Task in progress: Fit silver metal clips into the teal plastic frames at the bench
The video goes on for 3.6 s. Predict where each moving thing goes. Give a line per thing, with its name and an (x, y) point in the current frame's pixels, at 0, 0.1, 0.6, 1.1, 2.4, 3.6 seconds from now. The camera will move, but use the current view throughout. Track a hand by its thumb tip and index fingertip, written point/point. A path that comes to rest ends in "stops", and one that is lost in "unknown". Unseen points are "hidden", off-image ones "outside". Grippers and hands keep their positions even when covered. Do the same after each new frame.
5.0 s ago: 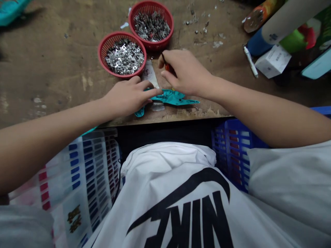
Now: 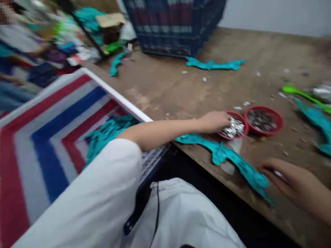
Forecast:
teal plastic frame: (225, 153) (225, 153) (231, 158) (230, 157) (224, 160) (222, 159)
left hand: (224, 124)/(224, 130) (224, 125)/(223, 129) (225, 155)/(225, 160) (221, 155)/(220, 161) (220, 164)/(228, 167) (221, 162)/(230, 167)

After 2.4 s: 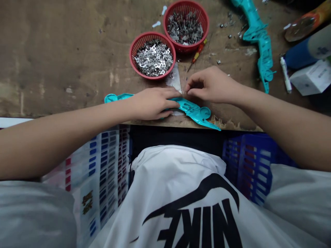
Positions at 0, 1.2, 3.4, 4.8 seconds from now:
teal plastic frame: (165, 105) (162, 106) (160, 101) (161, 101)
small red and yellow screwdriver: (196, 56) (198, 52) (198, 91) (190, 91)
left hand: (171, 111)/(180, 108) (171, 108)/(182, 107) (169, 98)/(177, 92) (171, 98)/(174, 98)
right hand: (184, 95)/(183, 94) (198, 75)/(189, 59) (196, 91)/(189, 91) (189, 85)/(184, 89)

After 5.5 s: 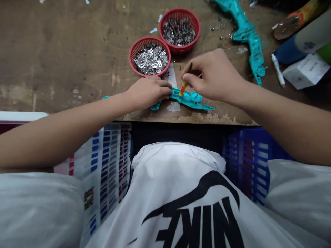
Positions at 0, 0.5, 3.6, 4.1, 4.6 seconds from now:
teal plastic frame: (158, 97) (159, 97) hidden hidden (204, 110)
teal plastic frame: hidden outside hidden hidden (167, 91)
small red and yellow screwdriver: (184, 84) (199, 68) hidden hidden hidden
left hand: (167, 96)/(170, 96) (165, 100)/(180, 95) unknown
right hand: (178, 76)/(181, 83) (190, 60)/(181, 65) unknown

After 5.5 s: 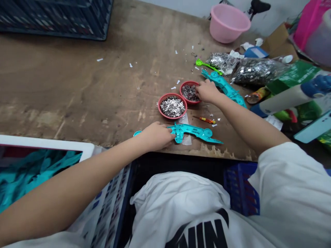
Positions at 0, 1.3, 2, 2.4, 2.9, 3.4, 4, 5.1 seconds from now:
teal plastic frame: (178, 132) (177, 142) stops
left hand: (169, 141)/(169, 139) (170, 124)/(172, 116) (168, 120)/(172, 115) (167, 118)/(170, 116) (170, 121)/(176, 114) (203, 155)/(209, 134) (191, 141)/(194, 128) (170, 118)/(164, 113)
right hand: (196, 93)/(195, 94) (206, 100)/(206, 99) (190, 87)/(186, 83) (192, 90)/(189, 88) (193, 97)/(194, 95) (195, 130)/(189, 131) (193, 128)/(187, 130) (189, 130)/(193, 126)

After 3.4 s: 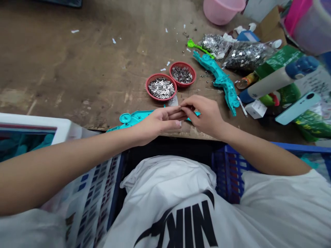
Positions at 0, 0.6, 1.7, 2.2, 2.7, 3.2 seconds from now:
left hand: (189, 128)/(197, 111) (180, 119)/(183, 110) (159, 99)/(154, 97) (157, 100)/(156, 97) (157, 98)/(155, 95) (156, 95)/(155, 94)
right hand: (183, 108)/(178, 110) (182, 107)/(177, 110) (179, 114)/(184, 110) (180, 112)/(183, 110) (188, 112)/(183, 112) (188, 110)/(183, 110)

